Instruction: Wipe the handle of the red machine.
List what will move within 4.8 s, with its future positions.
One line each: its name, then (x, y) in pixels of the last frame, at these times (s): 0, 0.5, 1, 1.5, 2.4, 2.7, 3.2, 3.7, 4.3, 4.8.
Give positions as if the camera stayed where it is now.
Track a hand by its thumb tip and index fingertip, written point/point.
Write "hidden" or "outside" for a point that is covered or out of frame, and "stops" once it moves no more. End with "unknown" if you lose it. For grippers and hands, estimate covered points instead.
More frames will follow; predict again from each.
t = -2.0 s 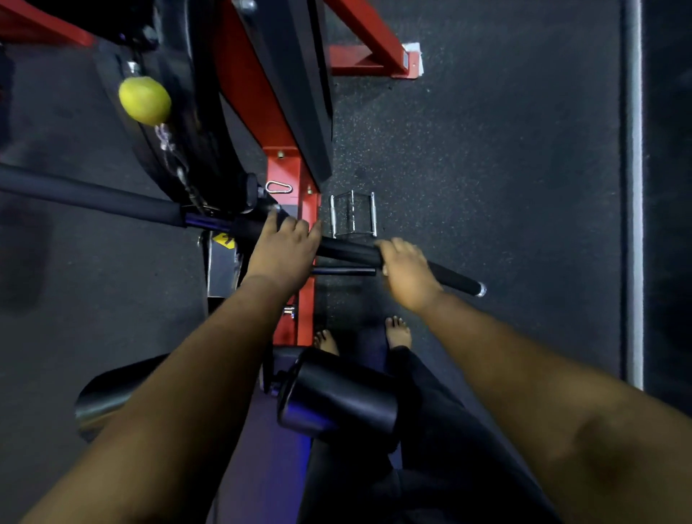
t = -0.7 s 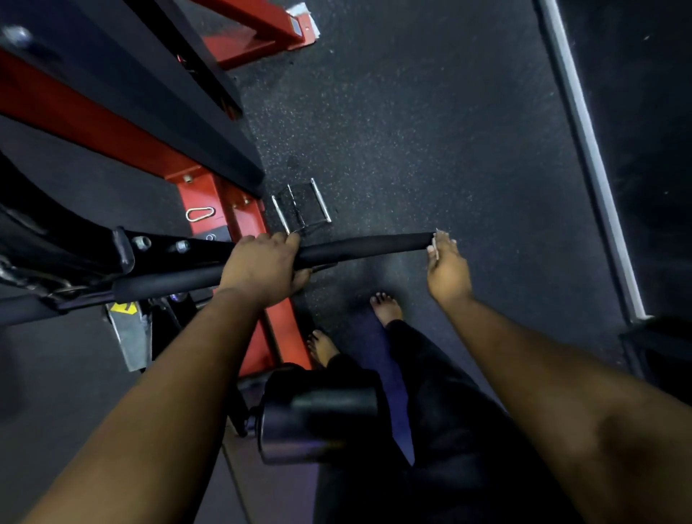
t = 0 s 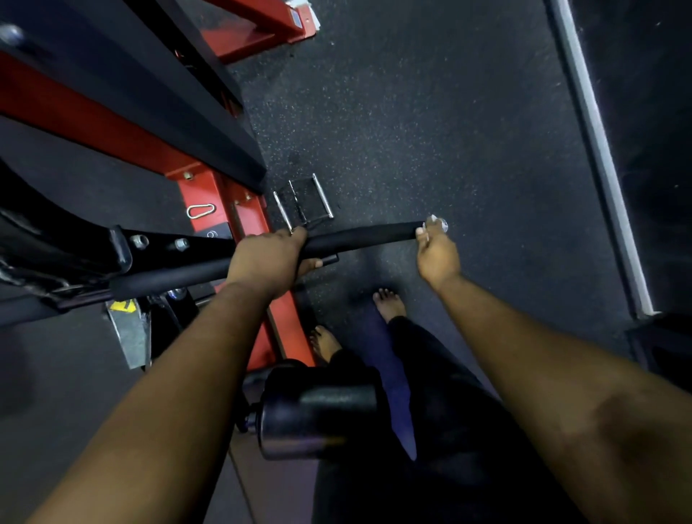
white wet wipe: (430, 224) (420, 228) (361, 245) (417, 216) (342, 234) (439, 217) (391, 218) (339, 234) (362, 231) (415, 225)
right hand: (422, 232)/(427, 224) (425, 239)/(421, 220) (365, 236)/(374, 232) (412, 229)/(415, 218) (338, 248)/(328, 234) (435, 219)/(436, 216) (396, 223)/(386, 219) (317, 255)/(309, 237) (333, 248)/(338, 224) (407, 221)/(418, 217)

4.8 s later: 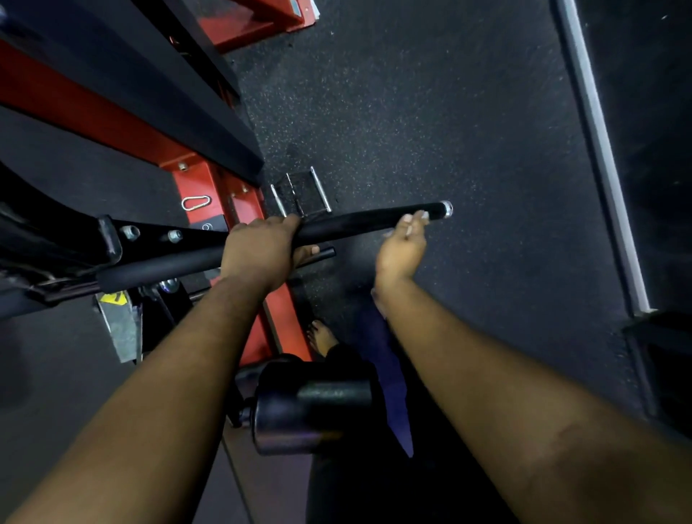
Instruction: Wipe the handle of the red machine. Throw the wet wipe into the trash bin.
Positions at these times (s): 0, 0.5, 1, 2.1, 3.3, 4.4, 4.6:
white wet wipe: (413, 219) (446, 189) (354, 196) (345, 239) (260, 350) outside outside
black lat pulldown handle bar: (73, 288) (70, 290) (67, 292) (73, 286) (26, 341) hidden hidden
left hand: (315, 248)/(291, 230) (317, 235)/(289, 218) (317, 237)/(288, 220) (152, 312)/(151, 267) (166, 439)/(101, 404) outside outside
right hand: (405, 215)/(417, 211) (439, 200)/(448, 182) (356, 221)/(347, 188) (300, 243)/(312, 225) (230, 327)/(241, 324) outside outside

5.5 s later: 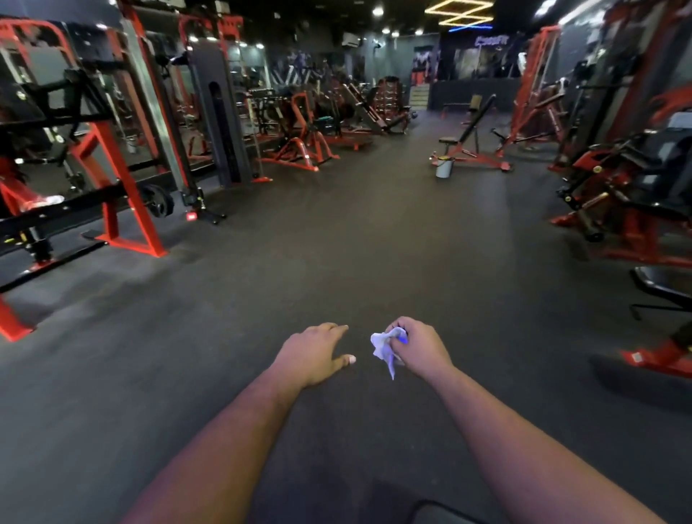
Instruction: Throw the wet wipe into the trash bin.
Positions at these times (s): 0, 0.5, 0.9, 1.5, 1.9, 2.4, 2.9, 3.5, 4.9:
white wet wipe: (387, 347) (369, 278) (385, 237) (395, 190) (415, 170) (428, 153) (420, 142) (427, 133) (429, 131)
left hand: (353, 356)/(345, 322) (340, 278)/(340, 257) (360, 238)/(359, 224) (378, 192)/(378, 182) (400, 173)/(400, 166) (416, 160)/(415, 154) (409, 146)/(409, 142) (418, 137)/(417, 134) (421, 133)/(420, 132)
right hand: (399, 345)/(391, 343) (378, 276)/(372, 275) (392, 236)/(387, 236) (399, 188)/(396, 188) (418, 169)/(417, 169) (430, 152)/(430, 155) (422, 141)/(422, 143) (428, 133)/(429, 135) (429, 131)/(430, 131)

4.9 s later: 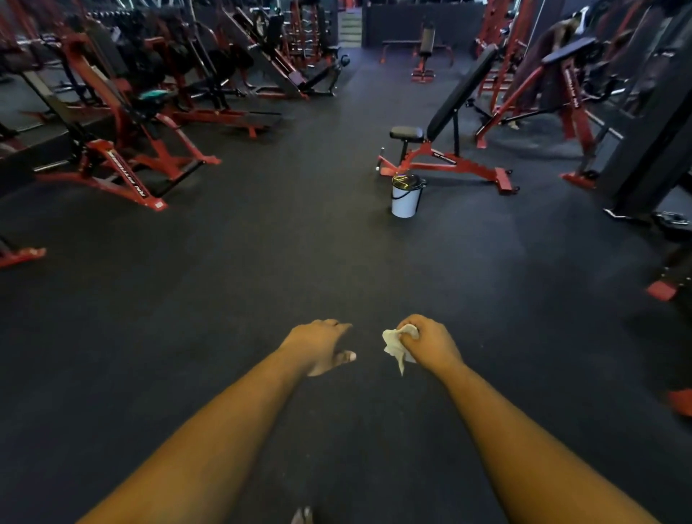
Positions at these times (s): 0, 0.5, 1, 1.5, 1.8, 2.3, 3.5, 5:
white wet wipe: (398, 345) (372, 249) (380, 194) (370, 160) (368, 141) (382, 125) (398, 119) (409, 165)
left hand: (354, 355)/(349, 320) (340, 246)/(337, 232) (357, 192)/(355, 184) (351, 156)/(350, 151) (350, 133)/(351, 130) (367, 119)/(369, 118) (387, 112)/(391, 114) (395, 150)/(398, 153)
right hand: (398, 341)/(401, 342) (373, 245)/(373, 246) (383, 191)/(382, 190) (372, 157)/(371, 158) (370, 136)/(369, 138) (384, 124)/(383, 122) (400, 117)/(400, 117) (406, 164)/(410, 166)

